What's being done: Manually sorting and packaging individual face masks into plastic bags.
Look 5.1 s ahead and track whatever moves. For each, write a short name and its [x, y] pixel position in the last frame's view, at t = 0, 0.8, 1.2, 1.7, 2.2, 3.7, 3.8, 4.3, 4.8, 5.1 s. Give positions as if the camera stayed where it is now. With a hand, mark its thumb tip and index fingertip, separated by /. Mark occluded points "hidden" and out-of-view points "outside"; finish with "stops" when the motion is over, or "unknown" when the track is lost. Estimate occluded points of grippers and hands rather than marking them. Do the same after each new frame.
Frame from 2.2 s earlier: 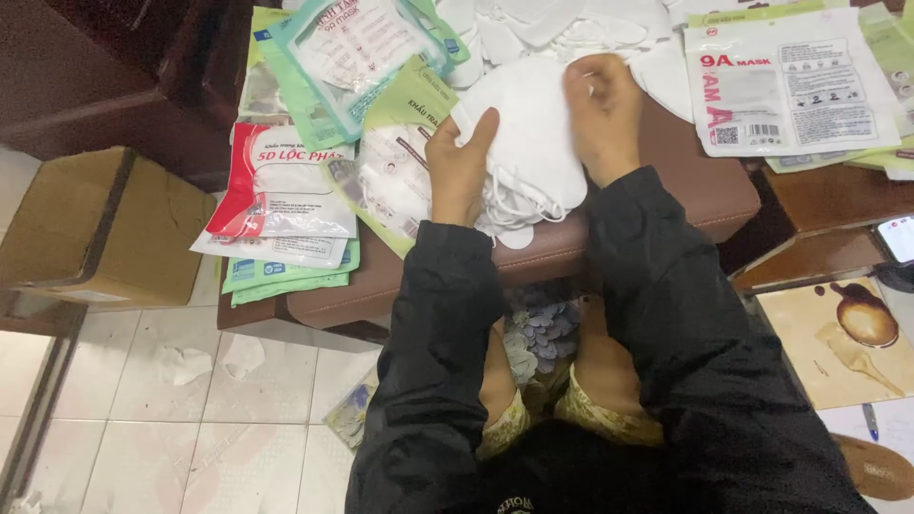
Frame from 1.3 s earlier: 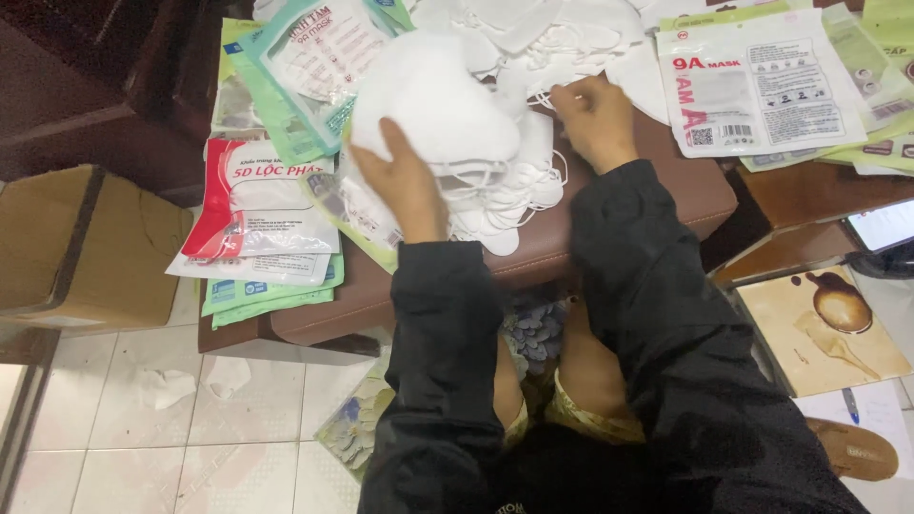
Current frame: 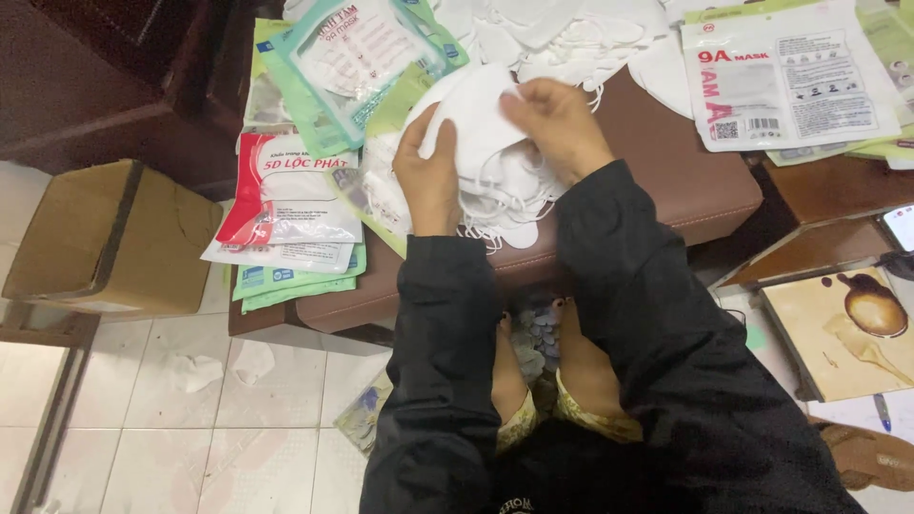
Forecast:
stack of white face masks: [468, 143] [448, 134] [465, 129] [449, 130] [484, 135] [443, 124] [443, 124] [470, 137] [453, 125] [453, 124]
white face mask: hidden hidden hidden [542, 104] [502, 111] hidden hidden hidden hidden hidden
white face mask: hidden hidden hidden hidden hidden [535, 132] [539, 123] [498, 114] hidden hidden
white face mask: hidden hidden hidden hidden hidden hidden hidden hidden [542, 143] [545, 123]
left hand: [449, 130]/[441, 111] [416, 123]/[417, 118] [428, 138]/[405, 107] [415, 136]/[413, 117] [456, 124]/[450, 106] [404, 123]/[402, 114] [404, 123]/[402, 114] [432, 114]/[435, 109] [406, 121]/[407, 115] [406, 122]/[405, 115]
right hand: [506, 103]/[505, 103] [582, 53]/[594, 27] [542, 109]/[567, 73] [579, 73]/[585, 69] [539, 67]/[544, 61] [543, 126]/[552, 106] [551, 110]/[557, 99] [532, 73]/[545, 54] [537, 129]/[552, 93] [580, 60]/[599, 64]

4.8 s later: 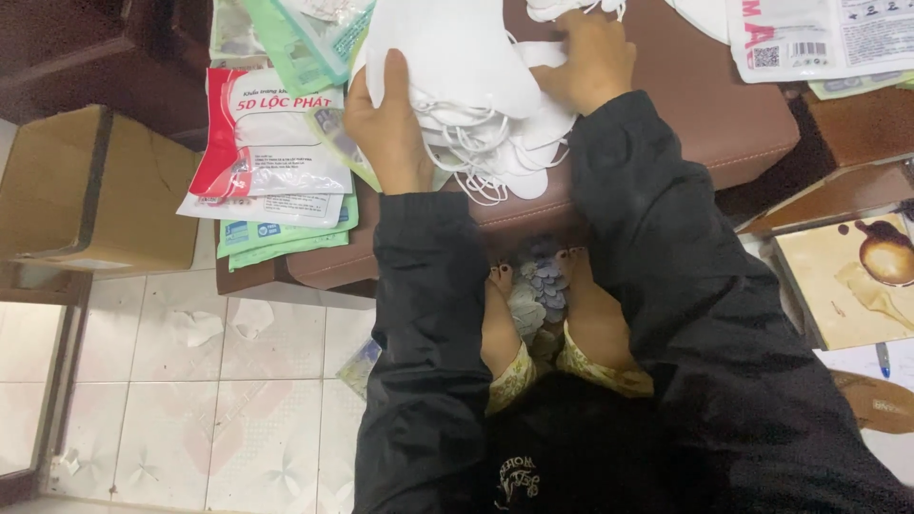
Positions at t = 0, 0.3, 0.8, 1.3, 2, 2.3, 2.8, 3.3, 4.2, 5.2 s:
stack of white face masks: [446, 64] [445, 64] [481, 85] [455, 68] [466, 71] [490, 85] [460, 70] [446, 71] [444, 70] [472, 73]
white face mask: [546, 89] [550, 64] [486, 52] hidden hidden hidden hidden hidden hidden hidden
white face mask: hidden hidden hidden [552, 99] [541, 63] [508, 67] hidden hidden hidden hidden
white face mask: hidden hidden hidden hidden hidden hidden [557, 7] [567, 28] hidden hidden
white face mask: hidden hidden hidden hidden hidden hidden hidden hidden [535, 122] [544, 39]
left hand: [392, 60]/[393, 53] [391, 61]/[391, 53] [447, 62]/[440, 55] [409, 61]/[402, 55] [425, 60]/[421, 51] [453, 59]/[451, 50] [409, 60]/[397, 50] [400, 64]/[390, 56] [403, 64]/[391, 54] [428, 61]/[409, 59]
right hand: [540, 72]/[558, 28] outside [526, 17]/outside [559, 72]/[575, 54] outside [536, 15]/outside [563, 14]/[590, 10] outside [532, 62]/[546, 38] outside

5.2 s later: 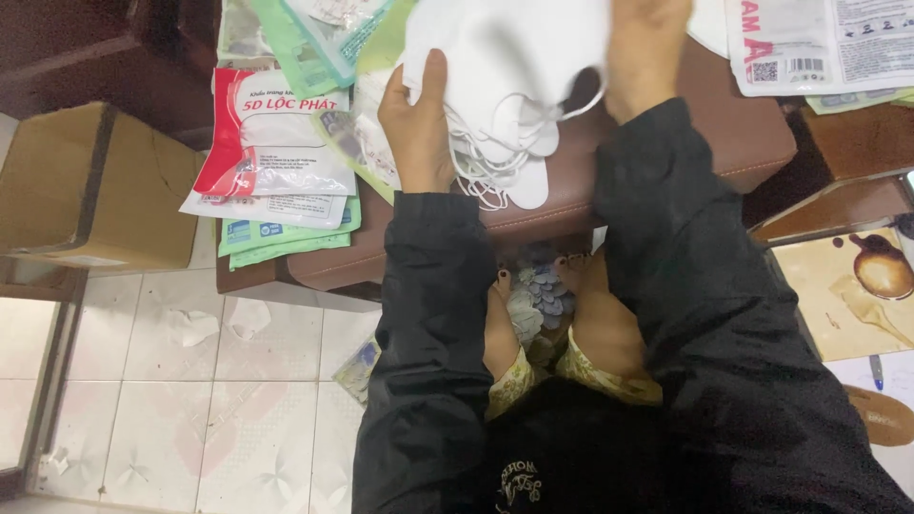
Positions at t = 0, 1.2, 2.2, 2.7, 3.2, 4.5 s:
stack of white face masks: [478, 74] [515, 74] [512, 66] [392, 56] [415, 59] [399, 65]
white face mask: hidden [656, 41] [526, 48] hidden hidden hidden
white face mask: hidden hidden hidden [513, 66] [520, 27] hidden
left hand: [435, 61]/[416, 60] [473, 53]/[467, 42] [475, 45]/outside [367, 73]/[240, 58] [389, 77]/[388, 45] [353, 74]/[360, 64]
right hand: outside outside outside [533, 47]/[551, 28] [557, 25]/[571, 20] [529, 101]/[506, 55]

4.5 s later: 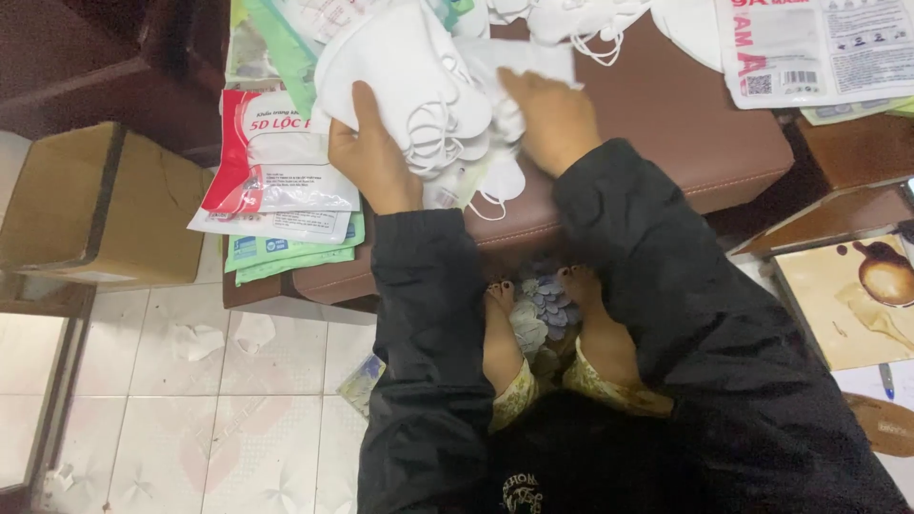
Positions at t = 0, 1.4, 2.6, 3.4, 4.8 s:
stack of white face masks: [400, 83] [470, 93] [467, 90] [436, 82] [463, 100]
white face mask: [521, 71] [598, 66] [598, 66] [579, 24] [479, 69]
left hand: [356, 92]/[362, 83] [437, 64]/[454, 70] [451, 81]/[450, 75] [406, 87]/[403, 78] [427, 66]/[440, 66]
right hand: [527, 115]/[504, 71] [478, 101]/[479, 83] [502, 89]/[494, 65] [592, 19]/[595, 10] [517, 71]/[518, 54]

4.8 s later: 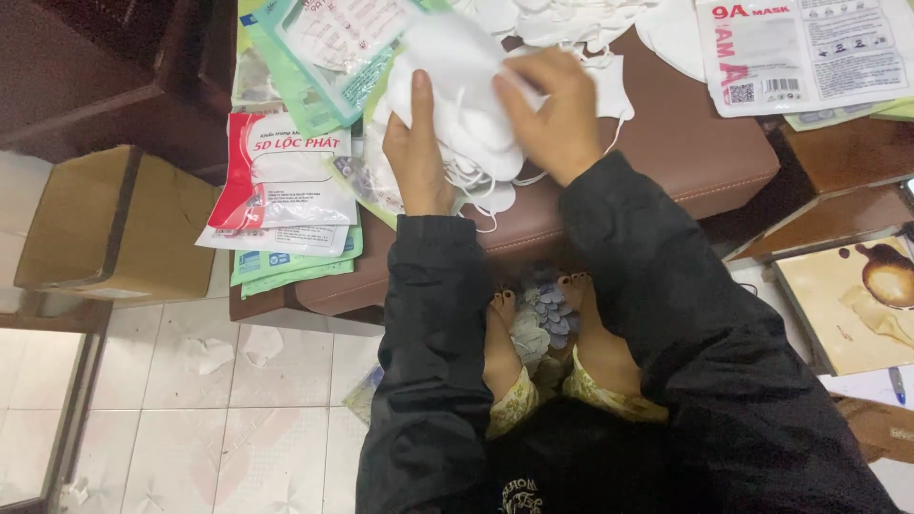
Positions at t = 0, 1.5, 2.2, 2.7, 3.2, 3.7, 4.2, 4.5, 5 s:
stack of white face masks: [454, 114] [518, 109] [486, 91] [465, 111] [439, 107] [423, 106] [449, 116] [429, 111] [461, 117]
white face mask: hidden hidden [605, 77] [491, 73] hidden hidden hidden hidden hidden
white face mask: hidden hidden hidden hidden [531, 99] [545, 56] [467, 107] hidden hidden
white face mask: hidden hidden hidden hidden hidden hidden hidden [524, 99] [494, 86]
left hand: [418, 84]/[432, 83] [491, 104]/[483, 94] [462, 89]/[436, 72] [446, 110]/[440, 86] [421, 118]/[377, 72] [404, 110]/[401, 92] [420, 116]/[397, 82] [398, 121]/[367, 86] [437, 94]/[433, 97]
right hand: [504, 86]/[505, 70] [617, 5]/[617, 6] [645, 43]/[644, 36] [542, 61]/[556, 11] [549, 85]/[563, 52] [596, 24]/[606, 8] [536, 93]/[556, 60] [548, 99]/[557, 86] [521, 65]/[529, 46]

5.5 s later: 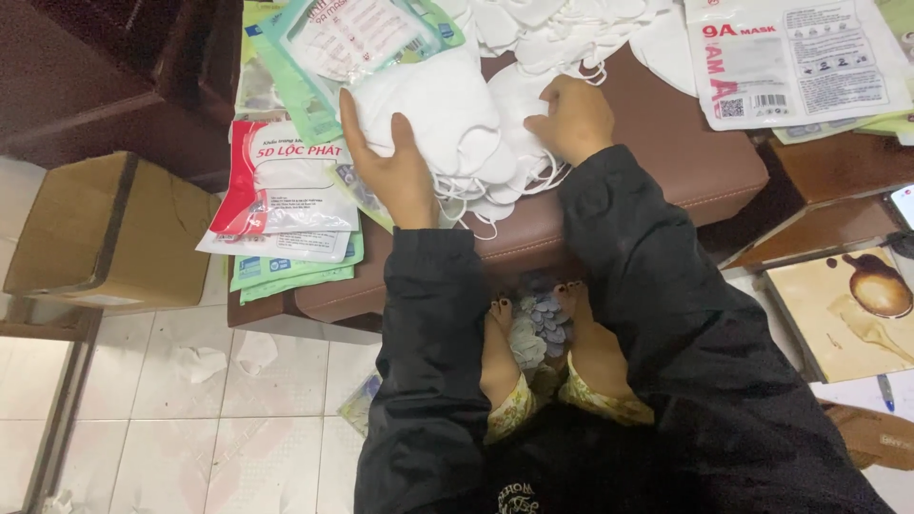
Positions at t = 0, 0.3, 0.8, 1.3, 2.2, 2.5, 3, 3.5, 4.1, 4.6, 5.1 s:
stack of white face masks: [431, 117] [428, 115] [464, 127] [429, 119] [434, 116] [438, 113] [489, 128] [432, 113] [515, 129] [502, 106] [440, 120]
white face mask: [520, 111] [545, 79] [479, 122] hidden hidden hidden hidden hidden hidden hidden hidden
white face mask: hidden hidden hidden [532, 104] [452, 113] hidden hidden hidden hidden hidden hidden
white face mask: hidden hidden hidden hidden [536, 113] [558, 98] [509, 113] hidden hidden hidden hidden
white face mask: hidden hidden hidden hidden hidden hidden hidden [544, 124] [545, 96] [503, 91] hidden
white face mask: hidden hidden hidden hidden hidden hidden hidden hidden hidden [559, 125] [532, 121]
left hand: [400, 127]/[345, 94] [401, 127]/[399, 106] [426, 113]/[426, 144] [391, 117]/[394, 114] [400, 117]/[399, 118] [408, 116]/[404, 108] [464, 106]/[458, 110] [394, 118]/[388, 117] [497, 97]/[496, 92] [479, 92]/[468, 87] [408, 126]/[343, 87]
right hand: [536, 124]/[547, 105] [590, 43]/[597, 32] [539, 57]/[543, 62] [570, 72]/[579, 59] [555, 121]/[576, 88] [606, 57]/[622, 45] [539, 72]/[543, 65] [573, 123]/[592, 99] [575, 69]/[578, 53] [586, 67]/[588, 67] [547, 113]/[553, 100]

